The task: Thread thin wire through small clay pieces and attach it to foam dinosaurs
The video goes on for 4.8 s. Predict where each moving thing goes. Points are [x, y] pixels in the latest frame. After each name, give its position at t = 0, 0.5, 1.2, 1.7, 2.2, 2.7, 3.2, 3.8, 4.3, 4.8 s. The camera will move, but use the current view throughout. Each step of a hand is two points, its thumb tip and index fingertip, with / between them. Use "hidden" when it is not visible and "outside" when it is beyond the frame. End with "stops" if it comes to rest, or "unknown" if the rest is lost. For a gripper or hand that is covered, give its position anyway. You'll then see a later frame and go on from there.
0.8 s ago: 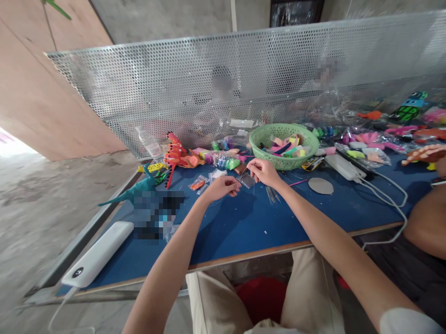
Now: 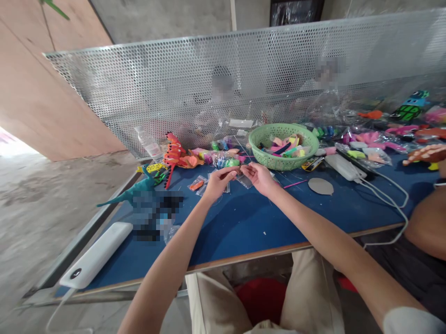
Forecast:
short thin metal wire: [243, 151] [244, 152] [248, 155] [252, 153] [251, 153] [251, 157] [248, 157] [248, 157] [247, 158] [238, 162]
left hand: [236, 173]/[238, 168] [222, 163]/[228, 167] [230, 168]/[231, 167] [244, 183]/[246, 179] [243, 180]/[243, 180] [231, 170]/[231, 174] [230, 169]/[233, 164] [225, 165]/[229, 168] stops
right hand: [249, 162]/[251, 165] [243, 166]/[243, 168] [246, 165]/[247, 165] [250, 162]/[250, 163] [249, 165]/[250, 164] [251, 163]/[250, 162] [247, 163]/[247, 163] [249, 162]/[249, 164] [246, 165]/[246, 169] [241, 169]/[241, 173]

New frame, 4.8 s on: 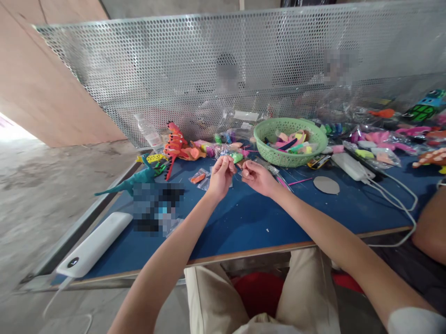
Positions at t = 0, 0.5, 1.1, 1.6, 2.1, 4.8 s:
short thin metal wire: [244, 156] [243, 157] [258, 149] [254, 149] [252, 151] hidden
left hand: [229, 157]/[232, 163] [226, 157]/[231, 161] [243, 172]/[246, 168] [245, 172]/[244, 173] [242, 168]/[241, 169] [233, 164]/[232, 167]
right hand: [247, 163]/[246, 168] [245, 163]/[244, 167] [256, 153]/[259, 155] [253, 156]/[253, 161] [256, 154]/[253, 155] unknown

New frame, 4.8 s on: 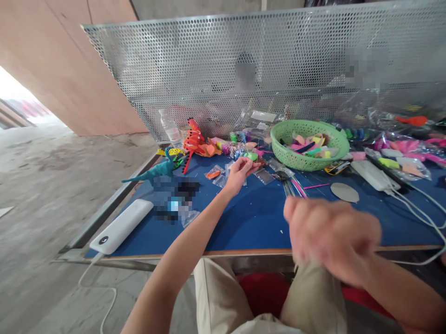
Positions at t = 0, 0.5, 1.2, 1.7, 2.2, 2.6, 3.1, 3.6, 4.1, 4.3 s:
left hand: [253, 161]/[251, 164] [263, 172]/[261, 173] [255, 162]/[257, 168] [256, 162]/[257, 166] [258, 162]/[259, 168] [257, 162]/[257, 168] [260, 167]/[257, 174] [266, 175]/[259, 181] [262, 173]/[251, 180] [258, 168]/[248, 175]

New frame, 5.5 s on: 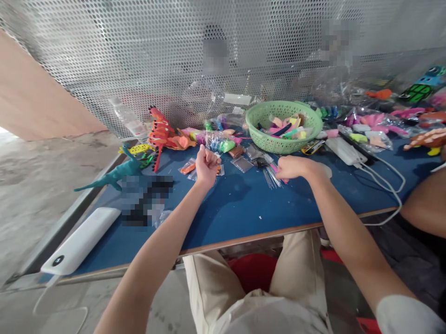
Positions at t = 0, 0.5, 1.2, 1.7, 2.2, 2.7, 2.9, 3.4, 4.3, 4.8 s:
long thin wire strand: hidden hidden [299, 181] [335, 170] [310, 177] [273, 180] [254, 183] [230, 185] [230, 181] [233, 177]
left hand: [200, 143]/[207, 163] [218, 148]/[215, 163] [237, 175]/[242, 175] [239, 175]/[241, 176] [236, 170]/[232, 167] [228, 169]/[228, 166] [225, 169]/[224, 171] [228, 171]/[225, 172] [230, 169]/[228, 173] [235, 166]/[237, 168]
right hand: [282, 179]/[288, 183] [273, 183]/[284, 186] [314, 191]/[321, 196] [350, 175]/[354, 175] [359, 163]/[348, 161] [284, 174]/[281, 174] [250, 157]/[245, 161] [242, 171]/[241, 172] stops

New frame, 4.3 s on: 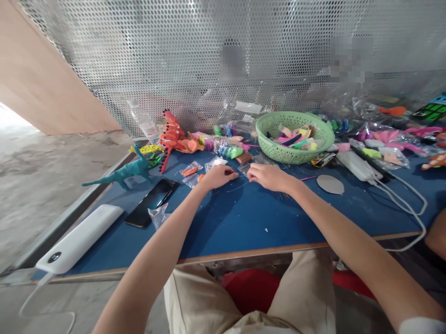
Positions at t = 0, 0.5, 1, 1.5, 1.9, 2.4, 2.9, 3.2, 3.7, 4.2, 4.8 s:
short thin metal wire: hidden hidden hidden hidden hidden [251, 154] [247, 150] [248, 150] [251, 150] [252, 151] [250, 180]
long thin wire strand: [238, 187] [241, 184] [246, 167] [249, 165] [252, 162] [253, 166] [253, 165] [253, 164] [254, 162] [256, 165] [281, 202]
left hand: [238, 175]/[236, 179] [244, 172]/[245, 175] [240, 158]/[242, 166] [240, 158]/[247, 163] [234, 157]/[239, 155] [245, 164]/[246, 162] [240, 159]/[241, 157] [238, 156]/[240, 155] [245, 159]/[247, 162] [244, 160]/[243, 158] [245, 161]/[244, 156]
right hand: [250, 180]/[252, 181] [251, 176]/[252, 180] [252, 166]/[254, 160] [253, 163]/[257, 157] [257, 158]/[261, 154] [257, 158]/[261, 154] [265, 151]/[262, 151] [265, 152]/[256, 152] [256, 159]/[251, 157] [253, 164]/[248, 162] [254, 169]/[246, 169]

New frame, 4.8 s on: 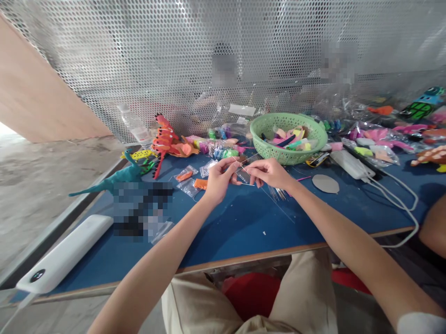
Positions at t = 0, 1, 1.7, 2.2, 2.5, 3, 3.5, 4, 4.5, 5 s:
long thin wire strand: [277, 204] [289, 193] [290, 184] [290, 185] [292, 189] [289, 189] [285, 193] [256, 211] [281, 204] [284, 203]
left hand: [240, 164]/[239, 159] [241, 166]/[241, 165] [243, 168]/[242, 166] [241, 168]/[241, 164] [244, 168]/[242, 165] [244, 168]/[242, 165] [243, 168]/[244, 164] [244, 166]/[246, 168] [242, 166]/[242, 165] [244, 169]/[242, 170]

